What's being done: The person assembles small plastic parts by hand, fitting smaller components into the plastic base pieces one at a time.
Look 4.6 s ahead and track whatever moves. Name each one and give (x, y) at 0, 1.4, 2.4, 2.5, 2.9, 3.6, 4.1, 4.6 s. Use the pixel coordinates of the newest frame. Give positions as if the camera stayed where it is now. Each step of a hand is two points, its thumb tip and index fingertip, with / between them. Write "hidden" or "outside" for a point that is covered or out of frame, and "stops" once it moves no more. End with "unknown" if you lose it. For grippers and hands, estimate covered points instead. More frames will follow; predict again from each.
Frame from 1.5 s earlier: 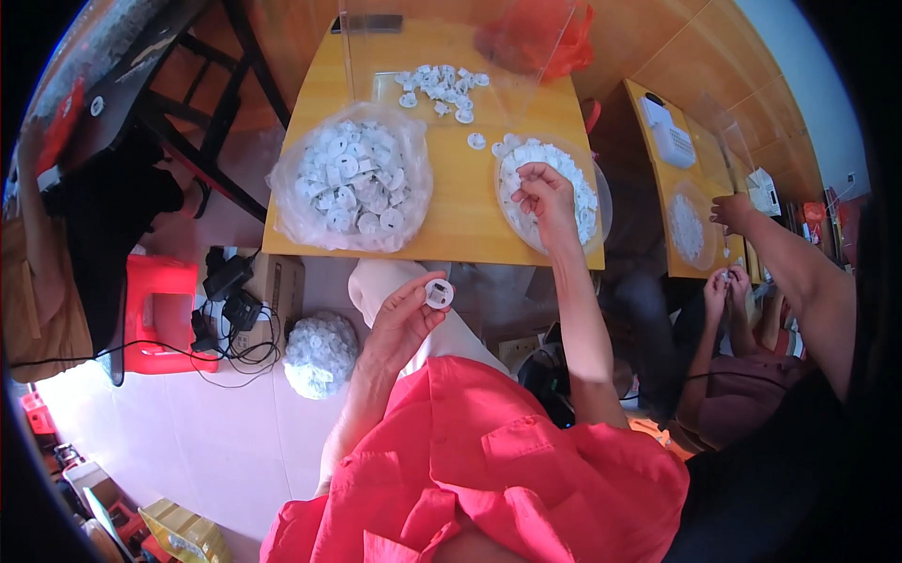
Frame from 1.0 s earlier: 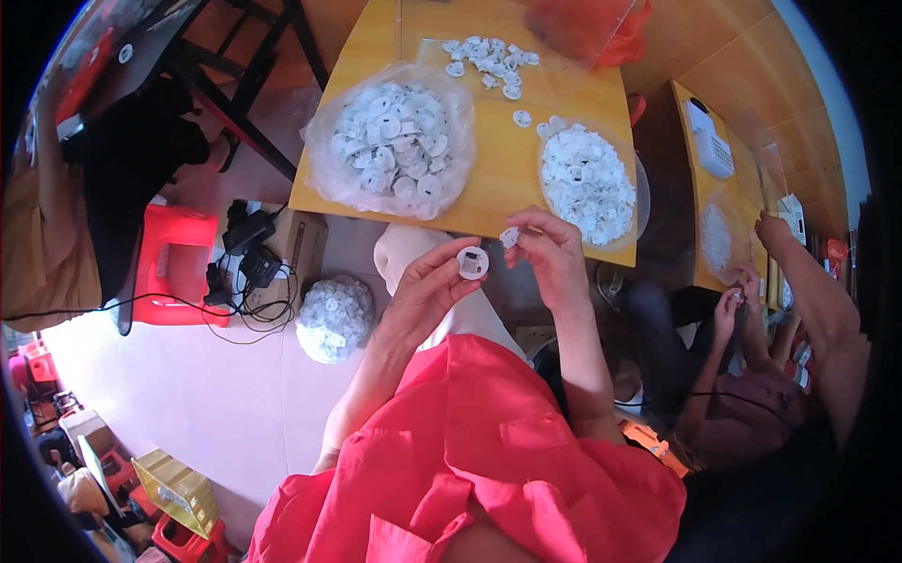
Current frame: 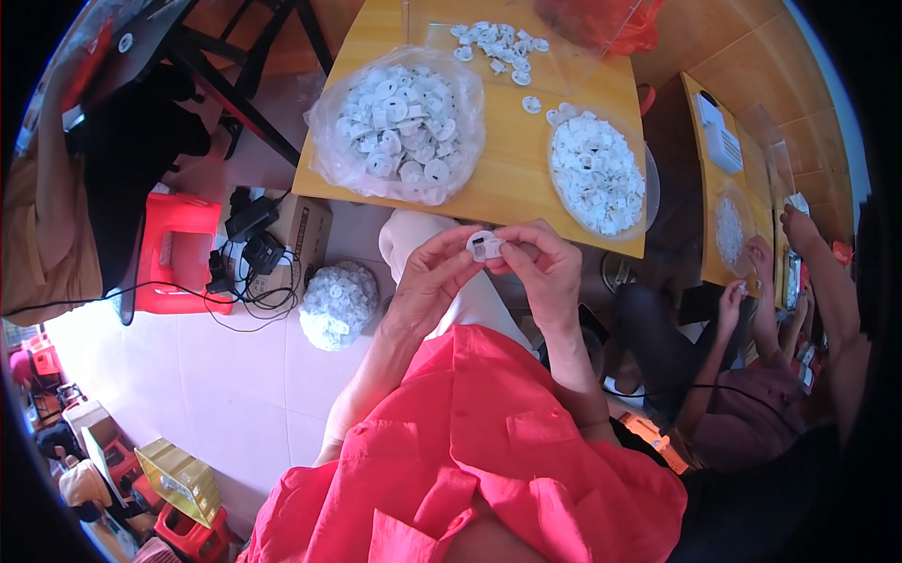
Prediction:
round white plastic base: (482, 246) (477, 244) (470, 242) (462, 241) hidden hidden hidden hidden
round white plastic base: (531, 104) (531, 104) (531, 104) (531, 104) (531, 104) (529, 103) (524, 168) (495, 226)
left hand: (465, 253)/(475, 227) (472, 248)/(471, 233) (469, 248)/(471, 235) (464, 246)/(466, 233) (413, 153)/(417, 124) (477, 264)/(486, 245) (463, 218)/(469, 202) (481, 221)/(490, 207)
right hand: (505, 245)/(499, 234) (492, 250)/(495, 238) (482, 242)/(485, 243) (476, 243)/(480, 242) (506, 237)/(508, 224) (530, 107)/(532, 100) (538, 170)/(525, 154) (508, 219)/(495, 209)

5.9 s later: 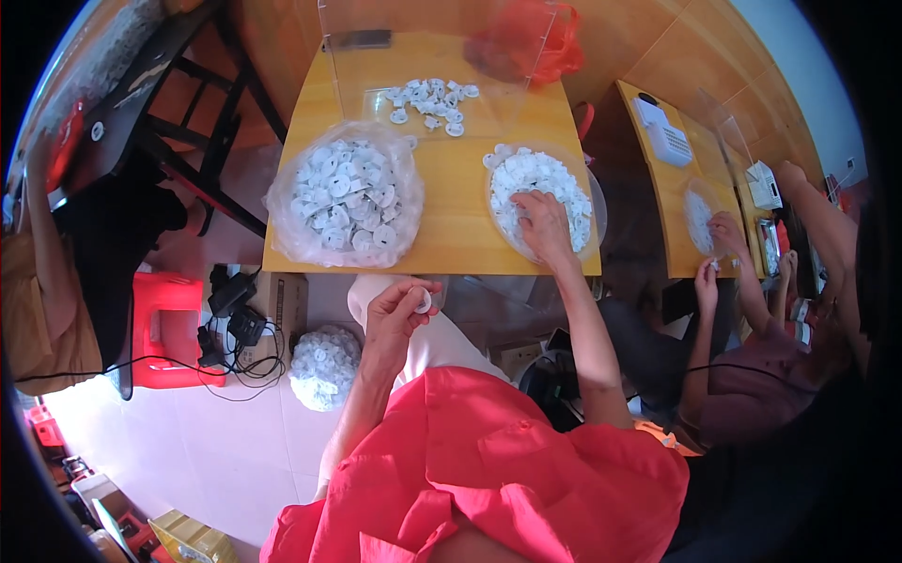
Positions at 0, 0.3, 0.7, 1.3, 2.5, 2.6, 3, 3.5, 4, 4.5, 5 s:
small white plastic insert: hidden hidden (518, 208) (453, 291) (441, 299) (441, 299) hidden hidden hidden hidden hidden
left hand: (418, 289)/(428, 283) (414, 290)/(425, 280) (411, 290)/(425, 276) (413, 292)/(430, 276) (423, 294)/(439, 277) (425, 295)/(439, 277) (430, 297)/(438, 277) (430, 296)/(433, 282) (436, 300)/(436, 285) (424, 298)/(424, 283) (428, 302)/(429, 287)
right hand: (526, 220)/(519, 204) (530, 217)/(522, 205) (521, 213)/(513, 200) (462, 286)/(456, 277) (449, 299)/(447, 290) (449, 300)/(447, 292) (443, 296)/(441, 288) (443, 300)/(449, 289) (442, 298)/(448, 297) (434, 297)/(438, 293) (436, 299)/(440, 293)

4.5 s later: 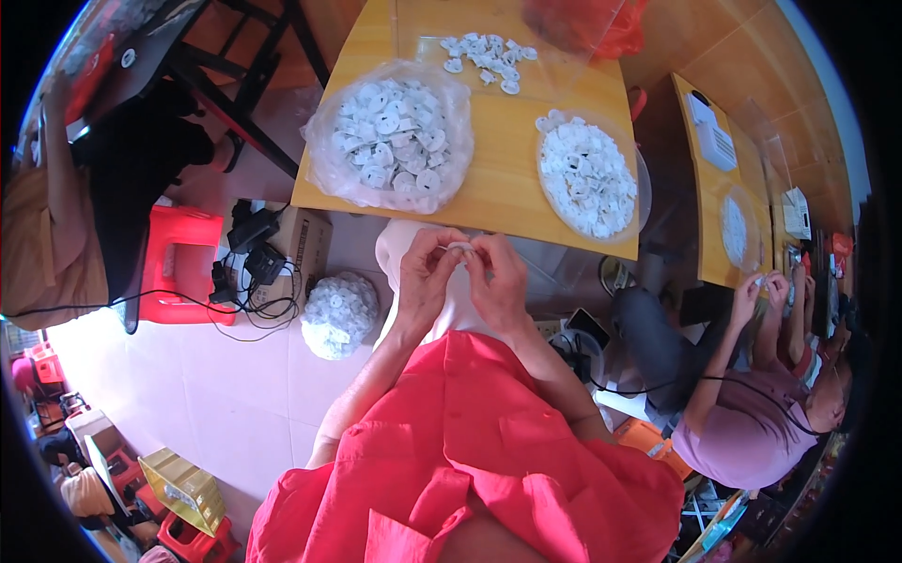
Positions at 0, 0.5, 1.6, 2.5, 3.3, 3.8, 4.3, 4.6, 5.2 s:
round white plastic base: (510, 87) (510, 87) (508, 87) (479, 211) (473, 235) (472, 244) (473, 247) (475, 249) (467, 249)
small white plastic insert: hidden hidden hidden hidden hidden hidden hidden (576, 176) (507, 233)
left hand: (460, 252)/(462, 236) (462, 258)/(466, 241) (450, 267)/(457, 249) (447, 218)/(458, 201) (455, 234)/(469, 216) (451, 242)/(466, 226) (455, 244)/(470, 229) stops
right hand: (471, 252)/(476, 248) (471, 255)/(477, 249) (513, 98)/(507, 83) (499, 210)/(485, 198) (484, 236)/(481, 228) (576, 186)/(576, 175) (578, 177)/(575, 171) (583, 177)/(577, 171) (513, 238)/(508, 216)

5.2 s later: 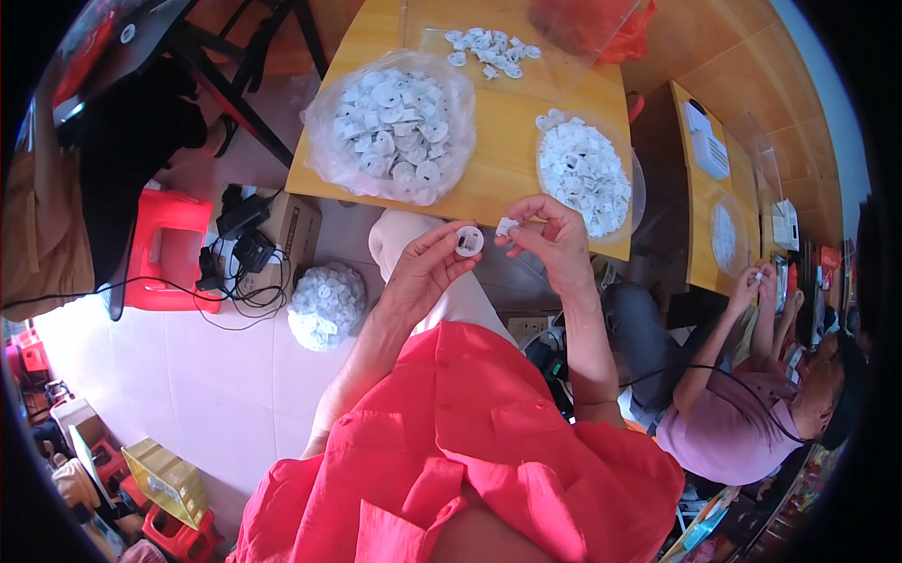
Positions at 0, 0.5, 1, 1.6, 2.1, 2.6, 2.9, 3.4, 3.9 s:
small white plastic insert: (506, 227) (503, 236) (480, 249) (478, 249) (478, 248) hidden hidden hidden hidden
left hand: (451, 233)/(470, 222) (452, 233)/(474, 223) (458, 235)/(477, 226) (455, 231)/(479, 226) (458, 235)/(480, 229) (463, 233)/(481, 224) (461, 234)/(480, 226) (469, 239)/(481, 228) (469, 246)/(476, 238)
right hand: (512, 232)/(508, 210) (512, 240)/(508, 224) (494, 256)/(485, 241) (491, 246)/(487, 237) (490, 246)/(487, 237) (492, 246)/(491, 239) (490, 248)/(487, 242) (483, 245)/(486, 238) (479, 249)/(485, 240)

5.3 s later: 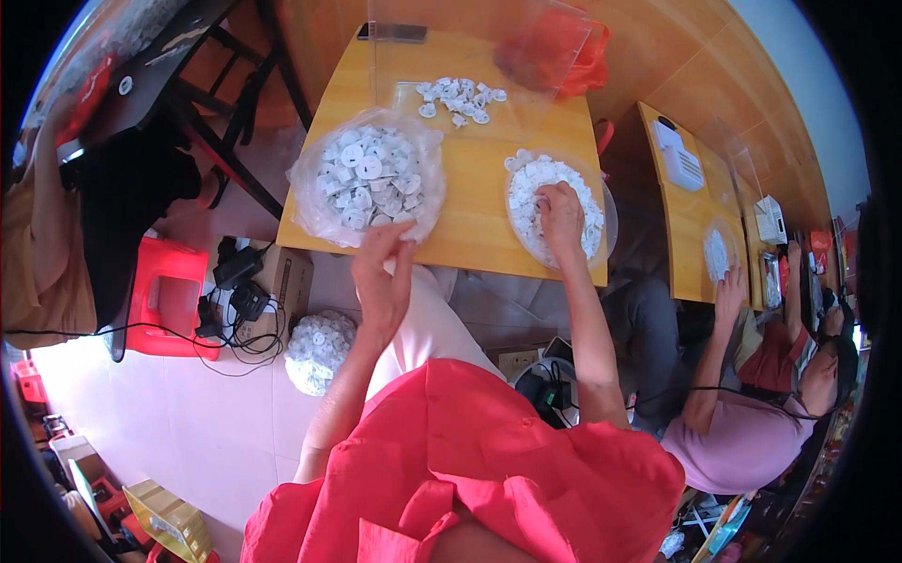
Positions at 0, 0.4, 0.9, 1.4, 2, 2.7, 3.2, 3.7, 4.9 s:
round white plastic base: hidden (510, 233) (469, 274) (458, 282) (458, 284) (457, 284) (460, 294) stops
small white plastic insert: hidden hidden hidden hidden hidden (510, 232) (462, 291) (463, 294) hidden
left hand: (408, 244)/(411, 224) (451, 275)/(458, 262) (448, 265)/(464, 254) (441, 274)/(457, 264) (441, 276)/(458, 267) (441, 274)/(459, 267) (441, 279)/(462, 276) (445, 279)/(463, 280) (454, 283)/(470, 277)
right hand: (546, 204)/(542, 189) (517, 230)/(516, 222) (479, 268)/(476, 261) (536, 221)/(534, 211) (535, 212)/(529, 199) (515, 238)/(513, 228) (479, 292)/(469, 286) (479, 303)/(469, 296) (478, 300)/(470, 287)

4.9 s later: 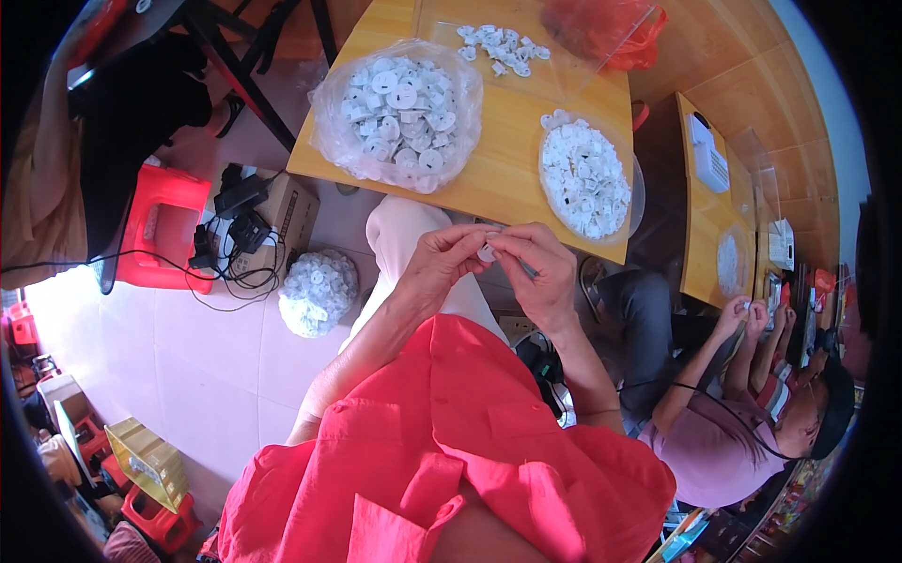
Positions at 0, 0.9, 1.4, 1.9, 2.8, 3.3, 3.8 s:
left hand: (479, 232)/(495, 228) (486, 240)/(494, 228) (474, 233)/(483, 223) (397, 116)/(399, 83) (486, 222)/(503, 212) (478, 223)/(492, 216) (468, 227)/(483, 219)
right hand: (503, 253)/(497, 237) (494, 241)/(501, 234) (488, 236)/(492, 233) (578, 205)/(583, 197) (515, 228)/(510, 220) (503, 232)/(503, 223) (560, 180)/(561, 170)

